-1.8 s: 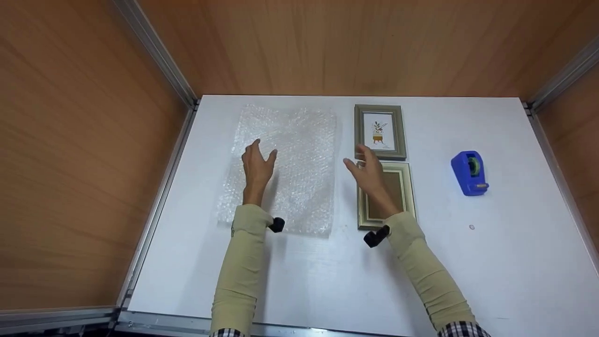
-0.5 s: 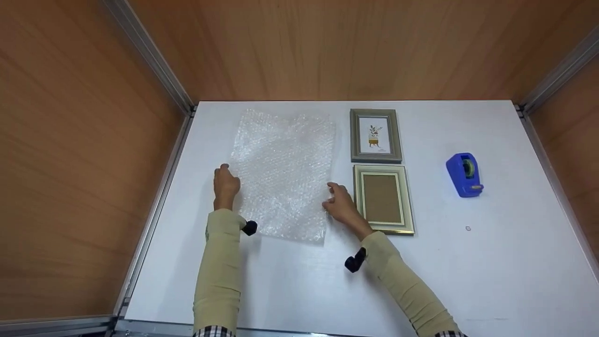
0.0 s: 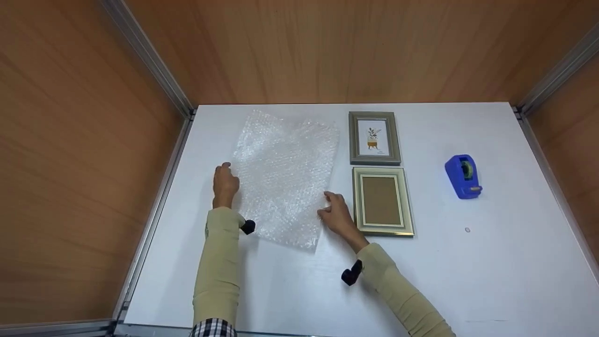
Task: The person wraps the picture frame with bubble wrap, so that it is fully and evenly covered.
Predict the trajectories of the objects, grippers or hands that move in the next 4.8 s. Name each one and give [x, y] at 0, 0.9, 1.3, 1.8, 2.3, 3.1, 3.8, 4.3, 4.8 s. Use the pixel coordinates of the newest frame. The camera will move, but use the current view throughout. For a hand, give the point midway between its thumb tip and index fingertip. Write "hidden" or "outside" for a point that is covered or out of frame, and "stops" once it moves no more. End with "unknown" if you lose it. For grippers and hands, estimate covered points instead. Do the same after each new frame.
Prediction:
gold picture frame with brown center: [382, 201] [382, 201] [382, 201] [382, 201] [382, 201] [382, 201] [382, 198] [375, 185] [355, 171]
left hand: [225, 170] [227, 168] [236, 156] [276, 153] [316, 178] [351, 207] [352, 205] [346, 194] [326, 181]
right hand: [318, 202] [315, 204] [325, 193] [358, 177] [395, 183] [402, 203] [407, 203] [400, 190] [382, 174]

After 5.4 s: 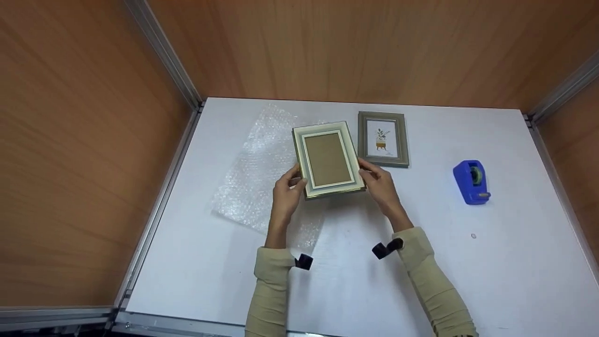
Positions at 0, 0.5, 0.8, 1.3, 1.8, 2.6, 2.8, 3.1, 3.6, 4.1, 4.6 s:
gold picture frame with brown center: [328, 160] [302, 163] [294, 167] [287, 168] stops
left hand: [298, 170] [275, 177] [270, 182] [264, 184] stops
right hand: [355, 164] [327, 168] [319, 169] [312, 169] [310, 169] [309, 168] [308, 168] [328, 155] [341, 147] [323, 152] [300, 165]

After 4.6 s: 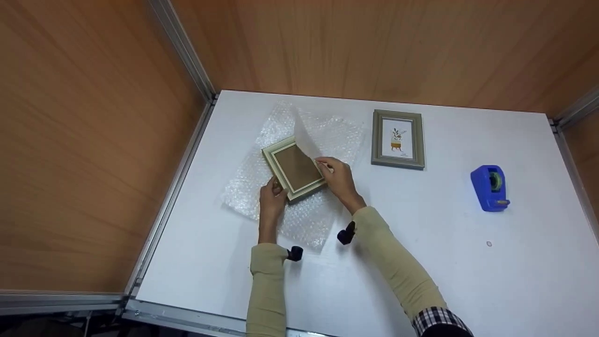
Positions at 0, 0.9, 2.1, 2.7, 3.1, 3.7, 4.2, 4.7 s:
left hand: [277, 183] [275, 182] [249, 186] [283, 175] [292, 181] [293, 183] stops
right hand: [312, 162] [303, 179] [302, 181] [303, 180] [304, 181] [313, 185] [326, 203] [323, 207]

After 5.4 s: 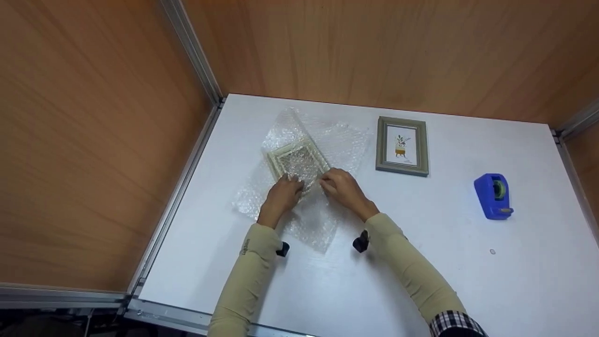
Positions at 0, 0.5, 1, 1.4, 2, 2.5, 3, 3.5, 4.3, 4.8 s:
left hand: [299, 189] [296, 193] [305, 199] [293, 190] [286, 190] [285, 186] [284, 184] [283, 179] [293, 178] [293, 177]
right hand: [316, 182] [313, 178] [314, 178] [314, 177] [316, 179] [316, 179] [319, 180] [320, 181] [305, 180] [293, 190]

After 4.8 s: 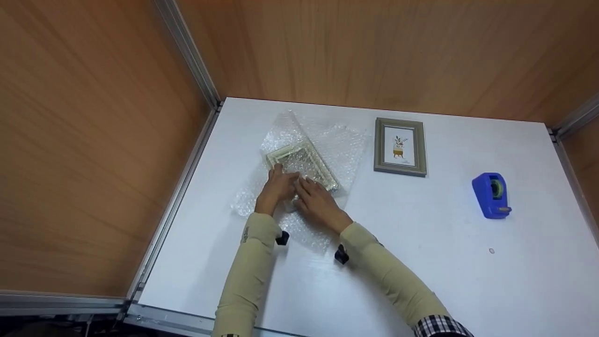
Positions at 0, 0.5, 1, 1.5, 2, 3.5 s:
left hand: [292, 179] [291, 173] [273, 146] [267, 141] [264, 141] [292, 120]

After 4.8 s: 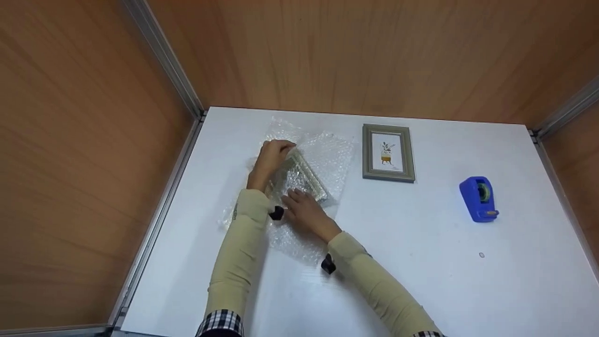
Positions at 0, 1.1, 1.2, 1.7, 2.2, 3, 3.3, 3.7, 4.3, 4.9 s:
left hand: [289, 146] [290, 179] [290, 179] [291, 180] [282, 177] [283, 183] stops
right hand: [280, 204] [279, 204] [279, 204] [280, 200] [286, 190] [283, 192] [283, 192] [286, 191] [308, 190] [351, 186]

